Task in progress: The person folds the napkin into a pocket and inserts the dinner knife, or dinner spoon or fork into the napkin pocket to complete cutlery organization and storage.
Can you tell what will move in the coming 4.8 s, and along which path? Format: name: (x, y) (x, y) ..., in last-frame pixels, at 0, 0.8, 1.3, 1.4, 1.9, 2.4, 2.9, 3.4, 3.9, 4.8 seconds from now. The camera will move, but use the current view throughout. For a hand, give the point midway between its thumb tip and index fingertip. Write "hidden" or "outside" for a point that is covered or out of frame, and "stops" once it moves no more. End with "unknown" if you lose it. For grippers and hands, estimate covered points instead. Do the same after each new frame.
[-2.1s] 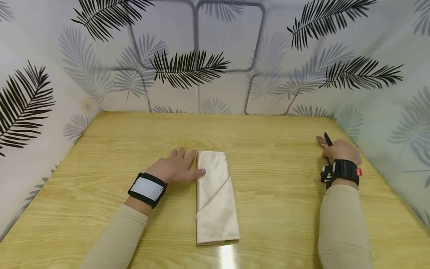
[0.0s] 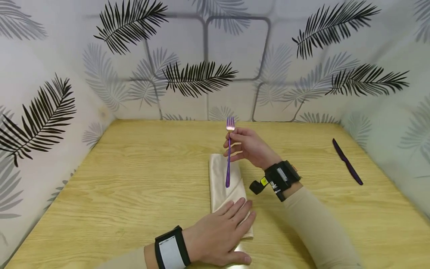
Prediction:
iridescent purple fork: (229, 149) (221, 170) (219, 179) (219, 181) (219, 186) (220, 185) (221, 190) stops
dark purple dinner knife: (347, 161) (347, 161) (347, 161) (347, 161) (347, 161) (347, 161) (347, 161) (347, 161) (347, 161) (341, 151)
right hand: (230, 136) (218, 154) (219, 161) (219, 164) (220, 166) (221, 166) (219, 172) (220, 172) (220, 171) (337, 159)

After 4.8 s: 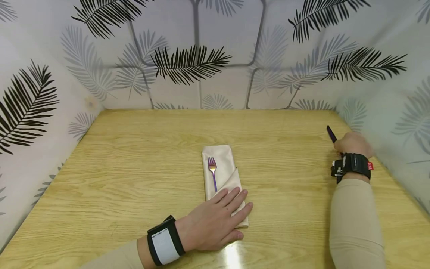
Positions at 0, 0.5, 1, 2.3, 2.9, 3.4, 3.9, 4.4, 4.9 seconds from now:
dark purple dinner knife: (335, 140) (327, 146) (278, 118) (224, 149) (220, 164) (219, 170) (221, 172) (221, 174) (221, 175)
right hand: (331, 148) (321, 150) (271, 118) (223, 141) (218, 155) (220, 152) (220, 152) (220, 157) (219, 158)

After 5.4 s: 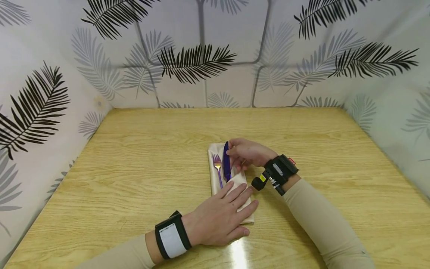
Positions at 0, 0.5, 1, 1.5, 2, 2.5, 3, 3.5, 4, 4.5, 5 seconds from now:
iridescent purple fork: (220, 180) (220, 180) (220, 180) (220, 180) (220, 180) (220, 180) (220, 180) (218, 170) (222, 179) stops
left hand: (251, 210) (251, 210) (251, 210) (251, 210) (251, 210) (251, 207) (250, 206) (245, 200) stops
right hand: (228, 152) (230, 149) (230, 155) (231, 157) (230, 149) (225, 148) (225, 156) (219, 157) (222, 157) (214, 154) unknown

